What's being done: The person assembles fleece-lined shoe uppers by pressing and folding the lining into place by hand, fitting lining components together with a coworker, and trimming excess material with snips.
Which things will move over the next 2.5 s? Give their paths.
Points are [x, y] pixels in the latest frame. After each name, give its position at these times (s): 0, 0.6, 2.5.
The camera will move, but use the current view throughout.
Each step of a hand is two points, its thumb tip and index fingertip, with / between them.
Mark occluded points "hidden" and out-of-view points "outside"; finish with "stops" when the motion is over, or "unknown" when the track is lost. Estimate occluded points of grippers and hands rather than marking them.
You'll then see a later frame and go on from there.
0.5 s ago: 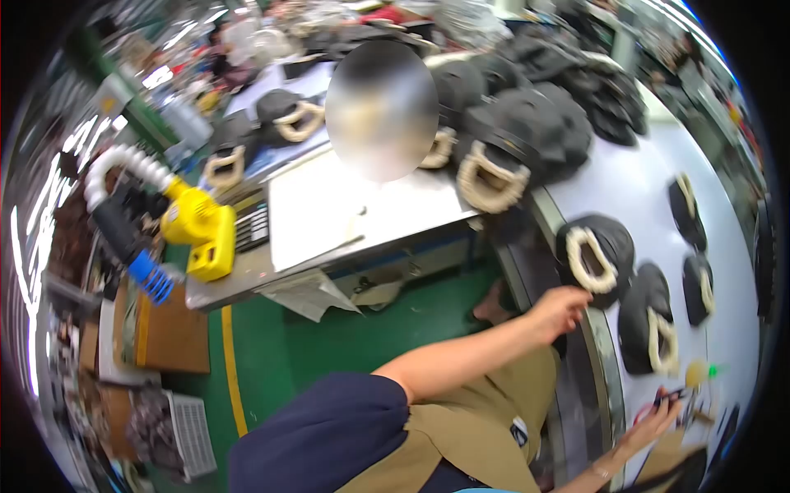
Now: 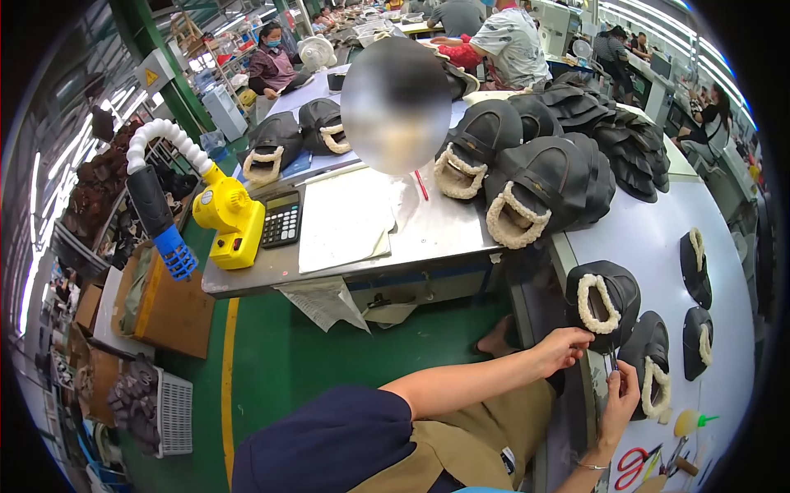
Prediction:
blue-handled thread snips: [615, 370] [624, 357] hidden
right hand: [614, 372]/[615, 366] [623, 356]/[626, 352] unknown

